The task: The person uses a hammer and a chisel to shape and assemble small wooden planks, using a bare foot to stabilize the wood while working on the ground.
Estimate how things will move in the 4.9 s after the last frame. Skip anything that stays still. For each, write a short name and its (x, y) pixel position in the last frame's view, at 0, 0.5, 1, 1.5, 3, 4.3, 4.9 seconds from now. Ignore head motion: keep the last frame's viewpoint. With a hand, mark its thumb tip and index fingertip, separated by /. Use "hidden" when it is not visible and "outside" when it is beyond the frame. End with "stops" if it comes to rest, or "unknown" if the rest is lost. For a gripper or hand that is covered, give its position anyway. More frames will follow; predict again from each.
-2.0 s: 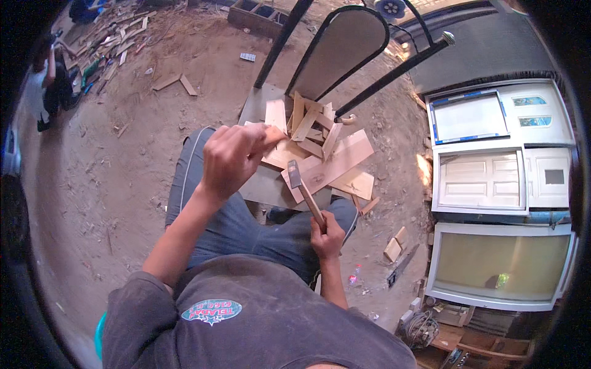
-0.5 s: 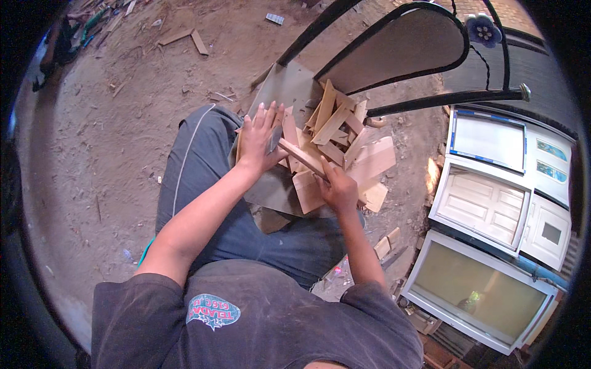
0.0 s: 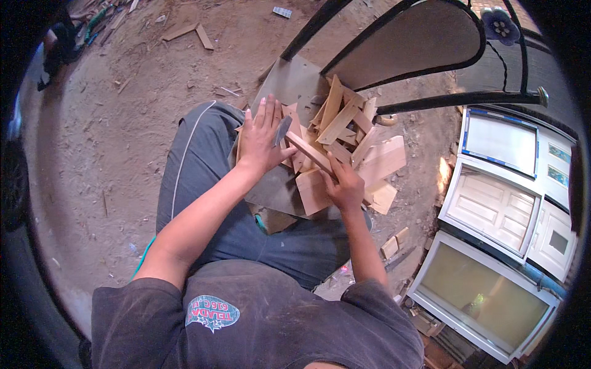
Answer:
hammer with wooden handle: (306, 149) (305, 149) (310, 150) (331, 164) (295, 138) (301, 141) (293, 159)
left hand: (294, 150)/(279, 103) (294, 147)/(276, 102) (292, 149)/(276, 103) (295, 145)/(280, 99) (292, 140)/(280, 97) stops
right hand: (322, 173)/(328, 152) (323, 174)/(329, 153) (336, 165)/(339, 145) (324, 185)/(315, 182) (296, 177)/(306, 167) (296, 169)/(302, 171) (291, 171)/(283, 176)

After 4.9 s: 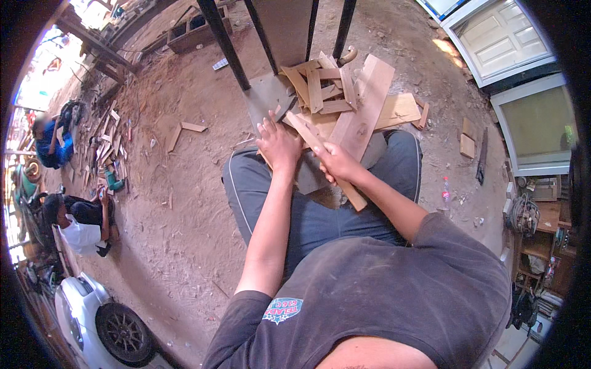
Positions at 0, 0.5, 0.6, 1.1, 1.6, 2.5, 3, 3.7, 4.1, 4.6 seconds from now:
hammer with wooden handle: (311, 140) (310, 142) (314, 144) (321, 135) (325, 124) (309, 120) (313, 109) (314, 122) (316, 121) (332, 137)
right hand: (316, 149)/(317, 158) (314, 145)/(310, 157) (316, 146)/(313, 159) (326, 139)/(320, 152) (326, 137)/(326, 145) (327, 135)/(334, 130) (330, 130)/(336, 127) (331, 140)/(337, 134) (333, 138)/(335, 132) (335, 146)/(336, 156)

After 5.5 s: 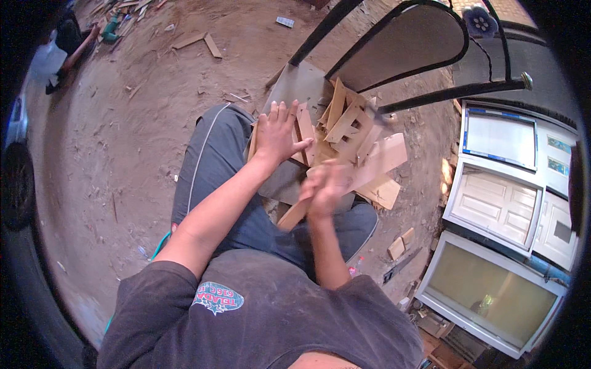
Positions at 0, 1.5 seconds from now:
hammer with wooden handle: (338, 164) (320, 193)
left hand: (308, 141)/(294, 100) (277, 133)/(264, 140)
right hand: (342, 165)/(324, 164) (306, 210)/(307, 198)

